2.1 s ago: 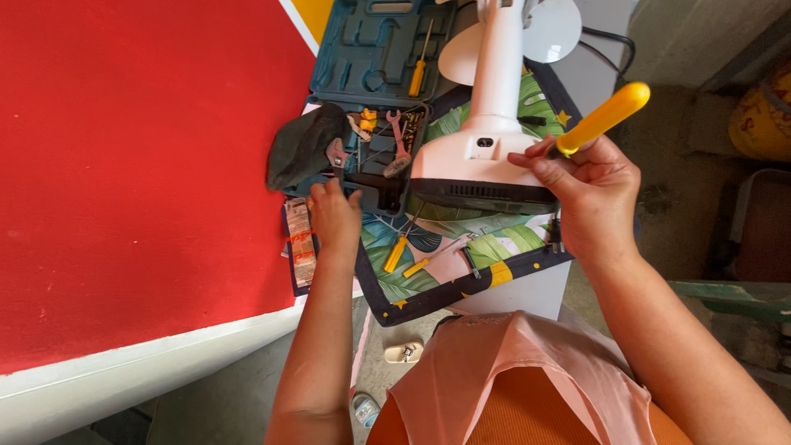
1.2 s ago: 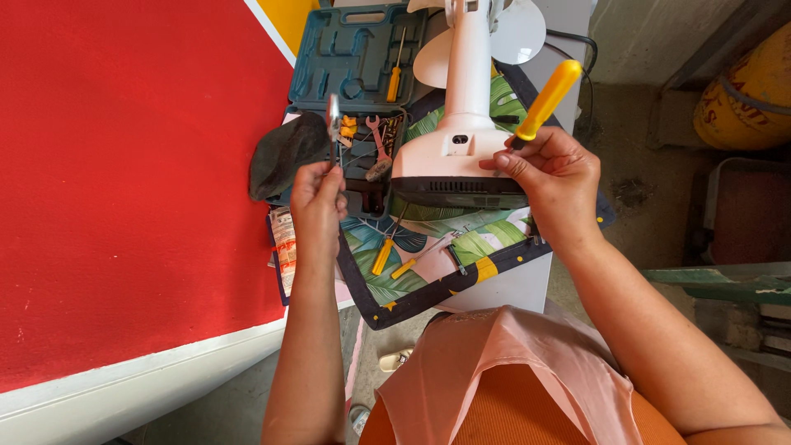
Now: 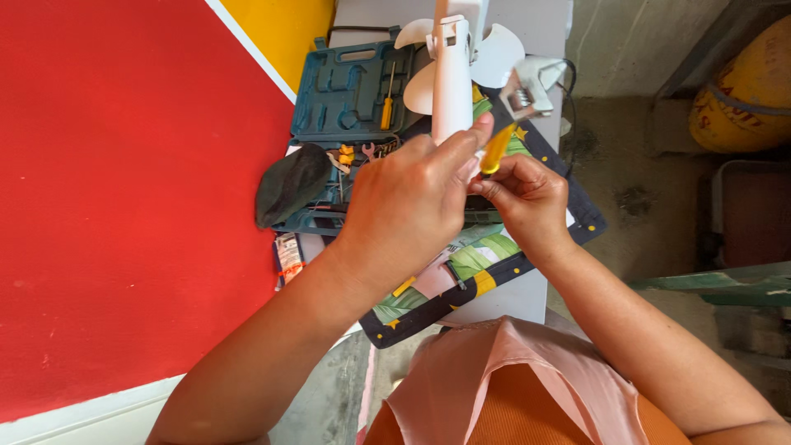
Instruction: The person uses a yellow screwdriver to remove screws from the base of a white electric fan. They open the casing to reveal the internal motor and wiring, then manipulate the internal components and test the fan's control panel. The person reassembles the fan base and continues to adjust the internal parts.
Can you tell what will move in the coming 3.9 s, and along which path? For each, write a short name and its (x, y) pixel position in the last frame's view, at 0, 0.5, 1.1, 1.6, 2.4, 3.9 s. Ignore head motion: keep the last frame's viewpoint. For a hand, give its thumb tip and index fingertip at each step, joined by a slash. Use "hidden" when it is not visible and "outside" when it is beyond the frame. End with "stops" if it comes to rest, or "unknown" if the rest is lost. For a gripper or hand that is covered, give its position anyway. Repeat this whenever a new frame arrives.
adjustable wrench with black handle: (494, 120) (462, 125) (460, 105) (458, 7) (463, 93) (462, 83)
black fan base cover: (480, 210) (461, 203) (458, 208) (446, 206) stops
left hand: (467, 153)/(498, 94) (435, 166)/(453, 127) (444, 132)/(458, 91) (434, 111)/(450, 71) (438, 145)/(454, 111) (426, 141)/(444, 98)

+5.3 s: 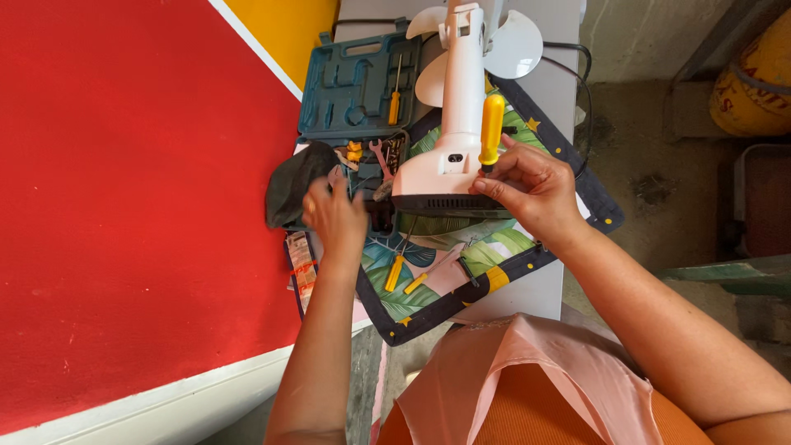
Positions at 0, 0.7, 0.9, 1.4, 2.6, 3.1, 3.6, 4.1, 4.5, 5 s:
adjustable wrench with black handle: (339, 176) (337, 200) (336, 207) stops
large yellow screwdriver with black collar: (489, 152) (478, 183) (475, 192) (442, 208) hidden (430, 196) (427, 206) (451, 190) (451, 186) (449, 179)
white electric fan: (462, 114) (463, 84) (464, 111) (456, 119) (460, 106) (457, 122) (455, 122) (457, 124) (456, 123) (449, 108)
black fan base cover: (452, 205) (468, 210) (475, 208) (462, 205) (474, 210) (463, 210) (457, 211) (463, 212) (477, 213) (463, 224)
left hand: (358, 196)/(343, 182) (460, 178)/(462, 168) (446, 188)/(442, 180) (442, 214)/(439, 199) (450, 184)/(452, 177) (456, 204)/(434, 196) (461, 223)/(413, 204) (460, 206)/(425, 185) (463, 214)/(438, 205) (463, 127)/(459, 145)
right hand: (480, 184)/(493, 181) (471, 225)/(474, 172) (469, 223)/(472, 168) (470, 221)/(469, 159) (470, 224)/(471, 165) (472, 225)/(472, 159) (471, 225)/(474, 165) (473, 225)/(471, 159) (471, 226)/(463, 170) (448, 114)/(485, 70)

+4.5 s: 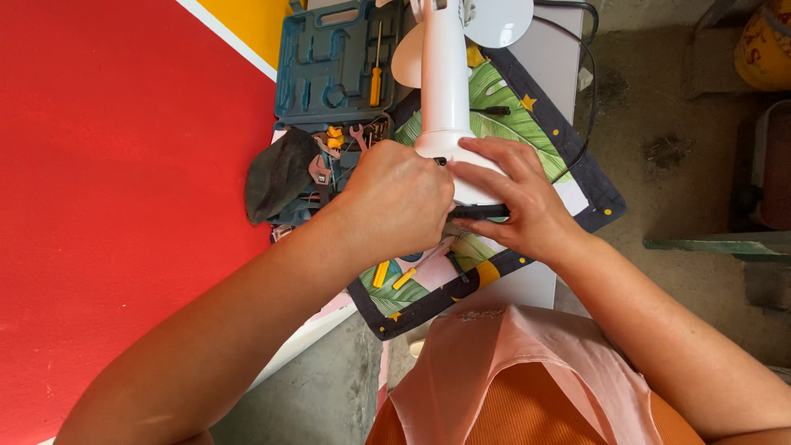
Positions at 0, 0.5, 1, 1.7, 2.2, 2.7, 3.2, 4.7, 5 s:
large yellow screwdriver with black collar: (437, 184) (432, 185) (434, 190) (483, 253) (477, 148) (381, 177) (397, 182) (398, 226) (430, 311)
white electric fan: (445, 109) (441, 83) (449, 90) (440, 77) stops
black fan base cover: (467, 211) (456, 213) (471, 217) (440, 209) (415, 207) (458, 210) (463, 213) (459, 215) (443, 211)
left hand: (452, 212)/(425, 202) (447, 127)/(444, 143) (411, 158)/(436, 192) (525, 295)/(501, 274) (465, 146)/(471, 178) (360, 153)/(393, 187) (381, 157)/(409, 193) (365, 210)/(407, 229) (441, 305)/(447, 307)
right hand: (461, 224)/(452, 165) (439, 91)/(483, 35) (418, 180)/(402, 170) (385, 167)/(394, 158) (390, 164)/(395, 157) (403, 160)/(401, 157) (397, 157)/(401, 156) (394, 150)/(407, 155) (399, 150)/(416, 153)

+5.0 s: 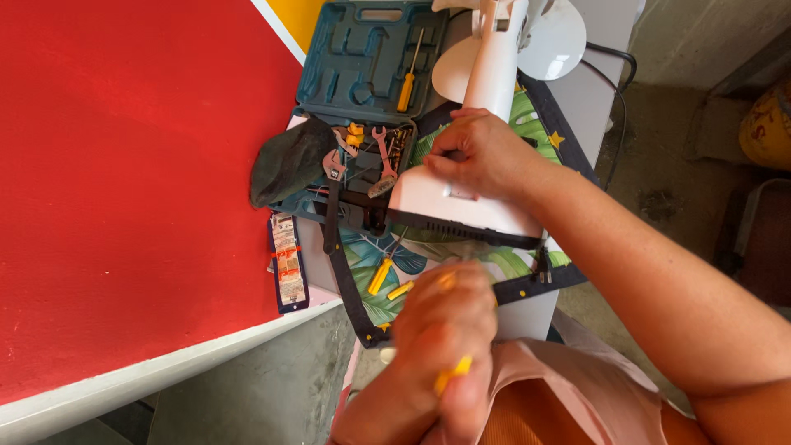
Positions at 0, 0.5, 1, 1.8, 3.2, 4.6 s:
large yellow screwdriver with black collar: (460, 346) (416, 220) (437, 217) (447, 247) (392, 224) (389, 280)
white electric fan: (489, 96) (493, 100) (491, 104) (498, 127) (480, 144) (437, 212)
black fan base cover: (462, 231) (476, 236) (475, 240) (477, 226) (467, 233) (432, 291)
left hand: (481, 346)/(473, 341) (386, 189)/(424, 225) (419, 178)/(443, 218) (479, 235)/(487, 208) (439, 213)/(424, 179) (377, 251)/(381, 255)
right hand: (428, 161)/(444, 168) (425, 157)/(442, 162) (425, 153)/(438, 157) (491, 244)/(495, 209) (496, 234)/(504, 182) (500, 395)/(456, 360)

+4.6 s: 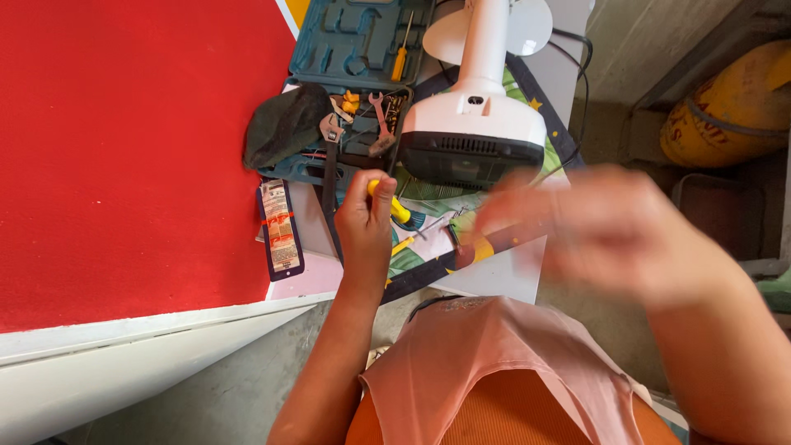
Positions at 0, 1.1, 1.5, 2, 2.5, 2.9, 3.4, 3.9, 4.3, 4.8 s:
large yellow screwdriver with black collar: (399, 211) (446, 200) (451, 204) (452, 175) (451, 175) (452, 174) (399, 217) (362, 207) stops
white electric fan: (482, 68) (474, 49) (475, 52) (472, 56) (470, 56) (468, 59) (469, 61) (480, 57) (481, 57) (500, 41)
black fan base cover: (471, 159) (455, 149) (456, 148) (457, 154) (456, 155) (456, 156) (463, 155) (475, 157) (477, 160) (485, 165)
left hand: (390, 178)/(390, 189) (453, 220)/(443, 222) (461, 224)/(460, 219) (450, 186)/(465, 186) (458, 188)/(444, 176) (458, 182)/(454, 180) (397, 232)/(393, 212) (375, 222)/(363, 206) (425, 188)/(407, 168) (384, 160)/(395, 143)
right hand: (542, 249)/(496, 228) (475, 165)/(494, 86) (475, 165)/(494, 84) (477, 169)/(493, 94) (478, 170)/(493, 91) (476, 172)/(492, 93) (490, 169)/(503, 89) (459, 46)/(475, 50) (461, 45)/(478, 51) (495, 37)/(499, 20)

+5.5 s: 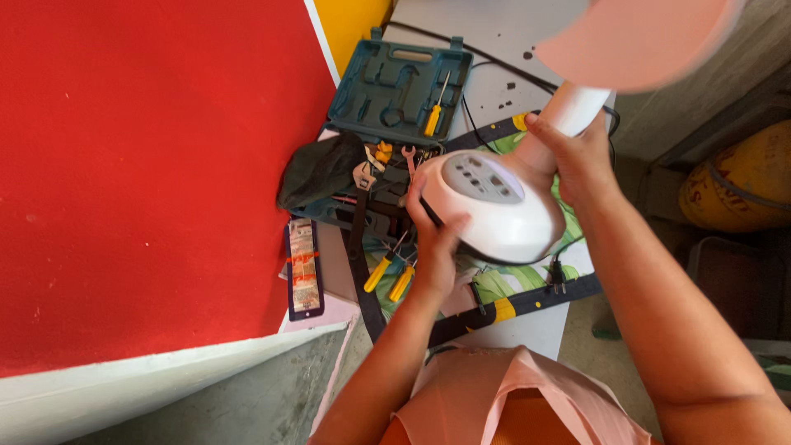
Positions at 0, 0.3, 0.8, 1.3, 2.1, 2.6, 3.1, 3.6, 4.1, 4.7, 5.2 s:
white electric fan: (556, 130) (545, 134) (514, 142) (503, 136) (513, 134) (512, 137) (512, 134) stops
black fan base cover: (470, 251) (495, 221) (505, 238) (500, 224) (500, 215) (501, 226) (502, 228) (496, 245) (490, 258) stops
left hand: (464, 214)/(427, 170) (517, 260)/(467, 185) (501, 243)/(515, 208) (499, 230)/(505, 187) (493, 222)/(495, 187) (488, 235)/(494, 209) (499, 245)/(511, 225) (478, 267)/(501, 262) (473, 286)/(496, 287) (474, 298)/(494, 296) (472, 293)/(493, 293)
right hand: (533, 119)/(564, 91) (526, 133)/(521, 138) (500, 150)/(492, 155) (506, 160)/(501, 153) (516, 191)/(512, 163) (513, 193)/(515, 166) (508, 196)/(513, 164) stops

